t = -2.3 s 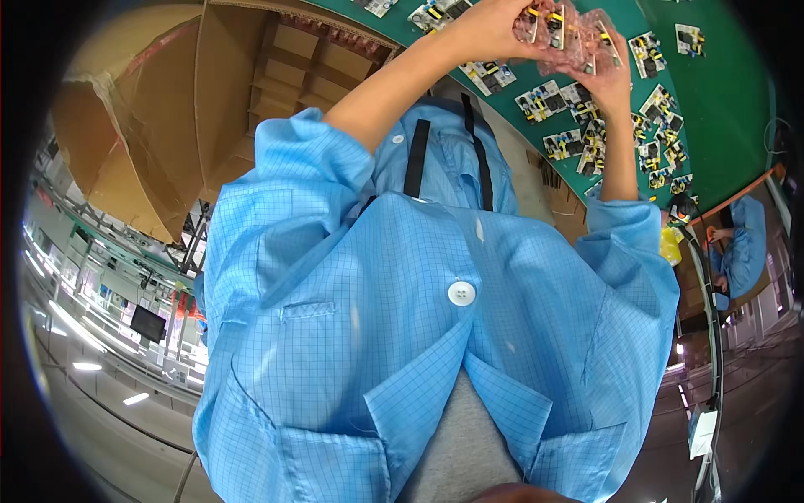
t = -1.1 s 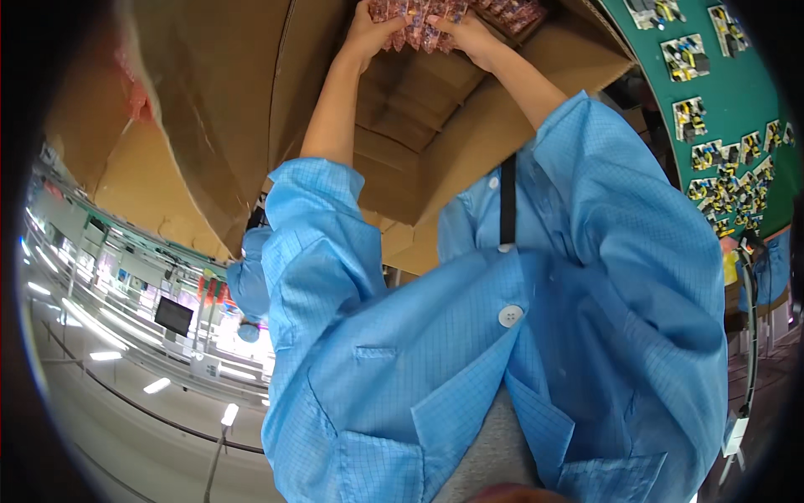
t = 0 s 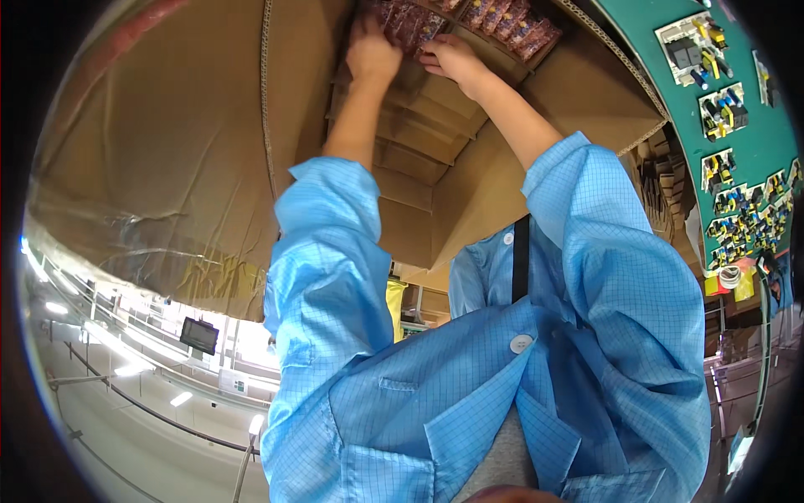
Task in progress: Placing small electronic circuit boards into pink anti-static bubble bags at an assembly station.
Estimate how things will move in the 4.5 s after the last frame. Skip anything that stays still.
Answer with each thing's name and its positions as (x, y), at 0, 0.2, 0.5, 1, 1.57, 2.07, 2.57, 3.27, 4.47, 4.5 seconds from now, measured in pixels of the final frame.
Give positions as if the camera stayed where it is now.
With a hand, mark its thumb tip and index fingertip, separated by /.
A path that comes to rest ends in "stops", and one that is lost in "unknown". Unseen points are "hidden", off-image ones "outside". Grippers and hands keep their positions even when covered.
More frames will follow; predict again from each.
pink bubble bag: hidden hidden hidden hidden hidden hidden (770, 118) (744, 119) (751, 113) (748, 111)
left hand: (398, 37)/(373, 9) (407, 55)/(387, 19) (473, 73)/(438, 40) (517, 112)/(508, 103) unknown
right hand: (424, 42)/(428, 36) (410, 82)/(406, 79) (481, 239)/(453, 226) unknown

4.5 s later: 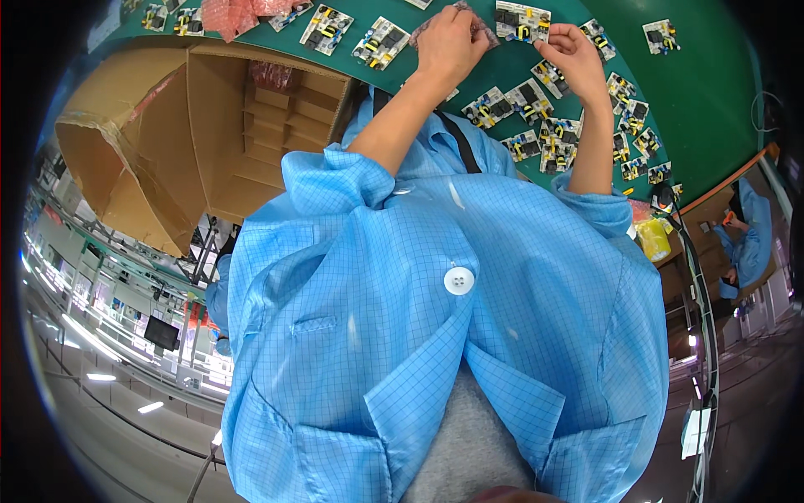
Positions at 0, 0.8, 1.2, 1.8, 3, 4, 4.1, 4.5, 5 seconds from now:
small circuit board: (523, 24) (529, 21) (517, 24) (513, 37) (513, 33) (509, 29) (508, 31) (501, 40) (505, 39)
left hand: (481, 33)/(472, 22) (480, 28)/(478, 22) (476, 28)/(471, 23) (479, 38)/(476, 29) (474, 33)/(470, 24) (465, 30)/(462, 23) (464, 31)/(461, 23) (466, 38)/(464, 29) (472, 47)/(469, 42)
right hand: (538, 44)/(546, 31) (545, 41)/(550, 32) (539, 46)/(543, 34) (534, 57)/(539, 42) (535, 43)/(539, 32) (518, 54)/(534, 45) (514, 57)/(532, 47) (516, 59)/(525, 50) (518, 61)/(526, 51)

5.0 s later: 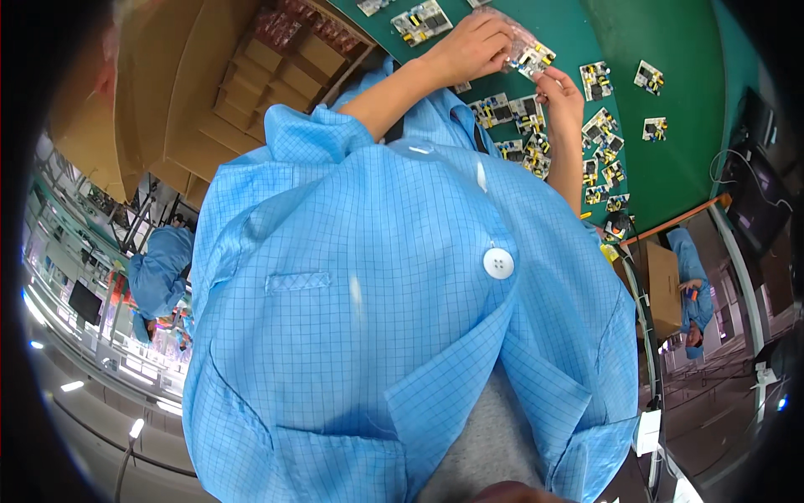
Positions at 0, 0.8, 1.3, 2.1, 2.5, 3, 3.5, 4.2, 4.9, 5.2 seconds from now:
small circuit board: (529, 55) (511, 58) (524, 81) (521, 112) (475, 98) (396, 117) (349, 131) (412, 131) (483, 80) (527, 49)
pink bubble bag: (506, 35) (497, 35) (511, 66) (507, 97) (455, 91) (391, 110) (347, 120) (398, 123) (469, 76) (518, 47)
left hand: (506, 52)/(507, 47) (492, 53)/(488, 46) (501, 76)/(501, 69) (497, 110)/(501, 101) (449, 112)/(451, 103) (390, 127)/(388, 115) (294, 108)/(289, 78) (406, 129)/(422, 115) (482, 70)/(497, 69) (505, 39)/(503, 38)
right hand: (535, 76)/(541, 70) (514, 76)/(525, 71) (524, 97)/(533, 92) (517, 126)/(524, 120) (469, 119)/(479, 111) (407, 135)/(416, 120) (384, 146)/(384, 131) (434, 150)/(431, 125) (506, 105)/(503, 84) (547, 68)/(553, 54)

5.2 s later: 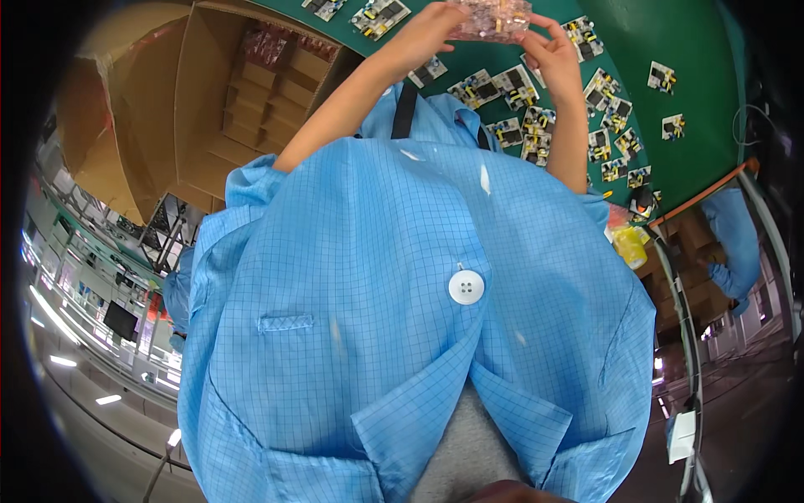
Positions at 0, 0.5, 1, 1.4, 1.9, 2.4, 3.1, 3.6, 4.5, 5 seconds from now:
small circuit board: (495, 18) (500, 1) outside hidden hidden hidden hidden hidden hidden hidden
pink bubble bag: (487, 18) (493, 3) outside outside hidden hidden hidden hidden hidden hidden
small circuit board: (673, 126) (673, 126) (675, 135) (666, 93) (568, 56) (512, 38) (516, 57) (537, 45) stops
pink bubble bag: hidden hidden hidden hidden hidden (443, 21) (466, 30) (449, 21) (460, 21) (468, 30)
left hand: (463, 11)/(467, 11) outside outside outside outside (412, 20)/(405, 2) (465, 29)/(473, 18) (470, 27)/(468, 13) (483, 17)/(480, 13) outside
right hand: (521, 33)/(525, 17) (646, 43)/(653, 40) (666, 124)/(659, 141) (655, 107)/(655, 109) (551, 67)/(567, 54) (500, 37)/(528, 25) (511, 47)/(533, 50) (539, 40)/(548, 38) (540, 66)/(547, 59) (534, 61)/(543, 47)

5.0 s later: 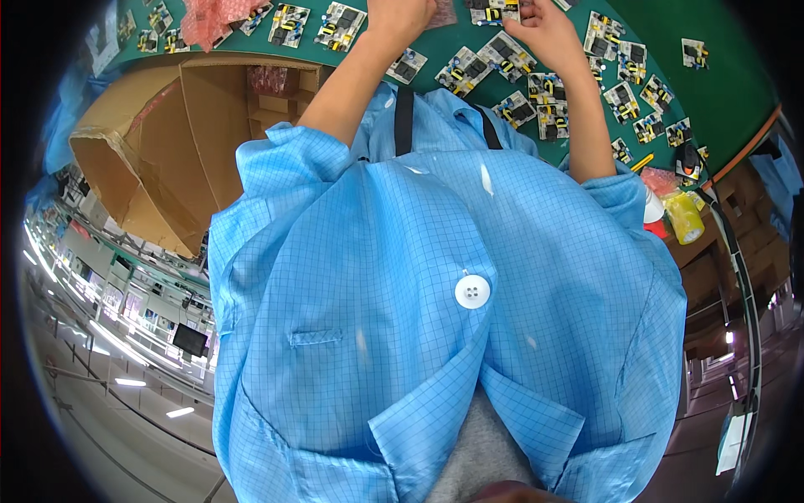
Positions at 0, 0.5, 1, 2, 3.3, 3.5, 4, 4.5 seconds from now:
small circuit board: (494, 9) (512, 9) (498, 10) (504, 7) (500, 7) (494, 5) (499, 2) (488, 9)
pink bubble bag: (427, 11) (438, 13) (435, 16) (430, 16) (446, 18) stops
left hand: outside (453, 30)/(450, 6) (456, 19)/(450, 15) (465, 8)/outside (450, 4)/(452, 4) (448, 6)/(448, 5) (442, 5)/(442, 2) (442, 6)/(440, 1)

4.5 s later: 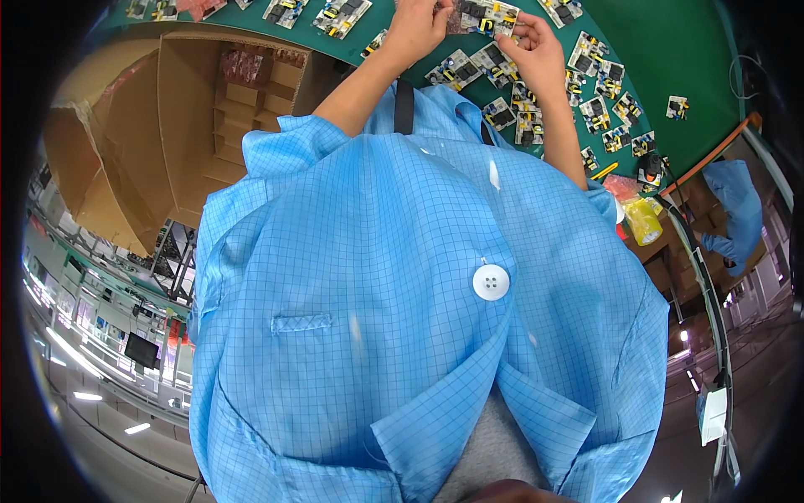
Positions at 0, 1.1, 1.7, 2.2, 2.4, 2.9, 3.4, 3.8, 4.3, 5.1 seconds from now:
small circuit board: (487, 18) (489, 19) (456, 18) (469, 25) (469, 23) (472, 29) (473, 12) (475, 0) outside outside
pink bubble bag: (450, 15) (460, 9) (437, 6) (455, 15) (463, 12) (464, 26) (465, 13) (466, 4) outside outside
small circuit board: (677, 107) (677, 107) (677, 107) (677, 107) (677, 107) (677, 107) (677, 107) (681, 120) (682, 126) (703, 87)
left hand: (446, 8)/(445, 3) (454, 16)/(453, 12) (420, 13)/(417, 8) (454, 29)/(450, 20) (462, 39)/(463, 26) outside outside outside outside outside
right hand: (497, 38)/(513, 17) (484, 37)/(503, 24) (451, 36)/(476, 18) (460, 42)/(480, 25) (473, 46)/(488, 27) (495, 32)/(492, 15) outside (677, 112)/(677, 137) (668, 119)/(676, 111) (695, 91)/(689, 90)

